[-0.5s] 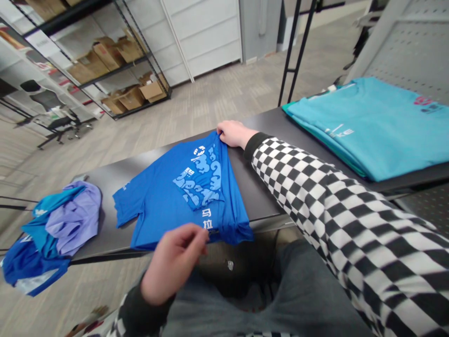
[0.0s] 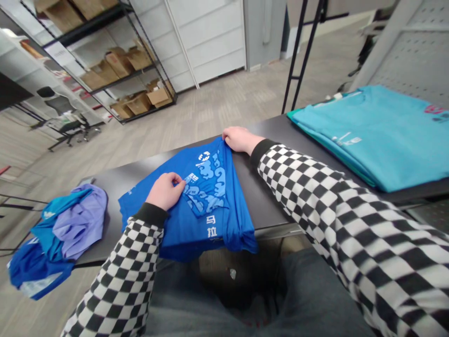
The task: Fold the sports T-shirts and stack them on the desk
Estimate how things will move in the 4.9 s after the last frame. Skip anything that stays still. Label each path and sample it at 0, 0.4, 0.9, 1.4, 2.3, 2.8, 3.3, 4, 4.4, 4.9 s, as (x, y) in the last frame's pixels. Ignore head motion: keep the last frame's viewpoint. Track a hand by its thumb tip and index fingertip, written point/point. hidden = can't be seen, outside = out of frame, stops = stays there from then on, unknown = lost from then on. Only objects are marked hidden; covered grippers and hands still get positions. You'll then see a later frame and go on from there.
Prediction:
royal blue marathon T-shirt: (196, 199) (196, 201) (194, 198) (193, 203) (194, 203) (194, 203) (196, 204) (197, 204) (187, 206) (195, 206)
left hand: (185, 181)/(180, 185) (169, 179)/(167, 182) (219, 231)/(214, 246) (218, 247)/(216, 255) (233, 250)/(238, 251) (232, 246)/(240, 247) (234, 250)/(242, 266) unknown
right hand: (227, 139)/(223, 141) (219, 138)/(223, 140) (221, 141)/(222, 140) (221, 141)/(223, 140) (215, 139)/(214, 138) (216, 144)/(216, 145) (215, 142)/(215, 142) (214, 134)/(217, 135) (214, 144)/(217, 145) (225, 150)/(220, 144)

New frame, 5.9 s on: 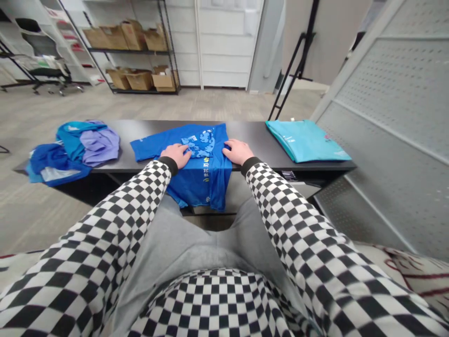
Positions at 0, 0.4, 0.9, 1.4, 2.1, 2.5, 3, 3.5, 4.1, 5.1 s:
small black and pink packet: (288, 174) (288, 174) (288, 174) (288, 174) (288, 174) (292, 179) (307, 183) (308, 176) stops
left hand: (190, 150)/(187, 145) (189, 158)/(188, 150) (194, 147)/(193, 145) (222, 142)/(220, 135) (223, 142)/(222, 132) (210, 156)/(211, 149) (210, 157)/(211, 149) (210, 157)/(210, 149) (223, 143)/(225, 135) (199, 138)/(198, 131)
right hand: (224, 149)/(224, 144) (225, 150)/(225, 146) (224, 151)/(226, 144) (223, 151)/(226, 146) (293, 188)/(299, 187) (287, 182)/(298, 179) (304, 193)/(315, 193) (283, 190)/(285, 187) (220, 149)/(216, 144) (221, 157)/(219, 148)

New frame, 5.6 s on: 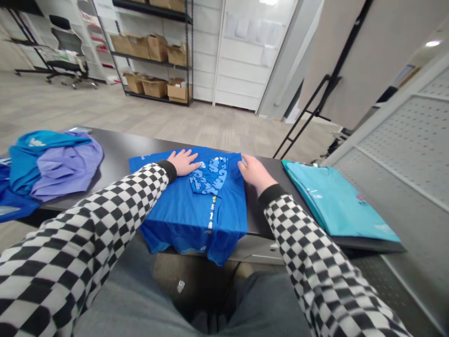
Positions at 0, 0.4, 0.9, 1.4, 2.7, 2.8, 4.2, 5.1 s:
royal blue marathon T-shirt: (199, 198) (198, 198) (199, 197) (197, 197) (208, 203) (210, 204) (212, 200) (213, 202)
left hand: (201, 164)/(198, 154) (201, 161)/(196, 151) (200, 158)/(197, 149) (143, 159)/(133, 160) (191, 150)/(198, 150) (192, 151)/(199, 152) (153, 189)/(156, 191) (179, 238)/(179, 242)
right hand: (239, 165)/(238, 158) (230, 160)/(233, 153) (225, 164)/(227, 157) (234, 156)/(235, 151) (230, 161)/(231, 163) (232, 162)/(232, 164) (231, 169)/(229, 169) (218, 177)/(215, 178)

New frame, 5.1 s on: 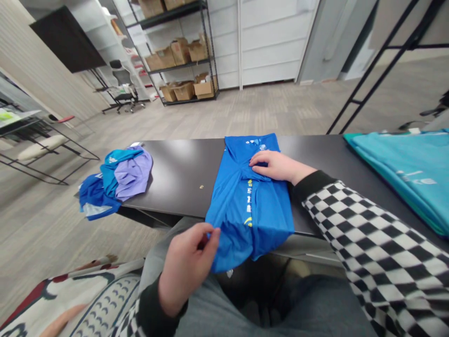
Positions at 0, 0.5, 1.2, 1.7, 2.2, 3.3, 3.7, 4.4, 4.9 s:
royal blue marathon T-shirt: (249, 197) (254, 192) (251, 197) (256, 192) (260, 191) (258, 192) (260, 191) (258, 193) (251, 188)
left hand: (217, 235)/(218, 237) (221, 231)/(216, 235) (221, 247)/(217, 248) (239, 223)/(232, 231) (248, 222)/(241, 233) (249, 249)/(248, 244) (250, 238)/(251, 243) (248, 245)/(240, 247) (238, 245)/(233, 249)
right hand: (253, 169)/(249, 170) (254, 170)/(249, 169) (262, 166)/(253, 162) (262, 166)/(253, 161) (261, 165)/(252, 161) (261, 166)/(252, 160) stops

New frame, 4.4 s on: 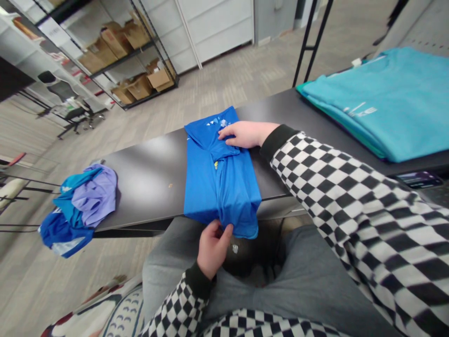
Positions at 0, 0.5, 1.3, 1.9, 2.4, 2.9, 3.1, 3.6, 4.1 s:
royal blue marathon T-shirt: (221, 173) (220, 170) (217, 179) (219, 181) (223, 184) (222, 195) (221, 206) (209, 282) (157, 298)
left hand: (231, 224)/(226, 227) (230, 225)/(227, 230) (228, 237)/(221, 239) (217, 226)/(213, 219) (230, 242)/(228, 230) (225, 250)/(223, 246) (221, 252)/(219, 248) (209, 334)/(211, 298) (168, 301)/(183, 299)
right hand: (225, 144)/(216, 141) (224, 147)/(215, 141) (250, 149)/(243, 141) (256, 223)/(259, 212) (252, 236)/(255, 225) (248, 253)/(252, 243) (249, 258)/(254, 252) outside/(272, 303) (291, 305)/(268, 297)

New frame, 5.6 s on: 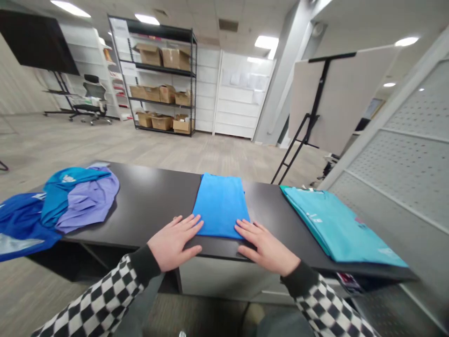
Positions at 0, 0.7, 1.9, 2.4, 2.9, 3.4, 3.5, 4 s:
royal blue marathon T-shirt: (222, 206) (223, 279) (226, 216) (211, 206) (196, 227) (192, 226) (196, 231) (227, 330)
left hand: (199, 249)/(206, 224) (161, 304)/(179, 310) (212, 176)/(209, 178) (183, 197)/(179, 196) (139, 263)/(155, 238) (147, 258)/(160, 248) (154, 270)/(171, 256) (169, 321)/(172, 294)
right hand: (239, 251)/(231, 229) (302, 322)/(286, 310) (247, 179)/(248, 179) (268, 193)/(264, 190) (212, 254)/(209, 240) (209, 261)/(204, 254) (224, 264)/(216, 255) (307, 319)/(287, 299)

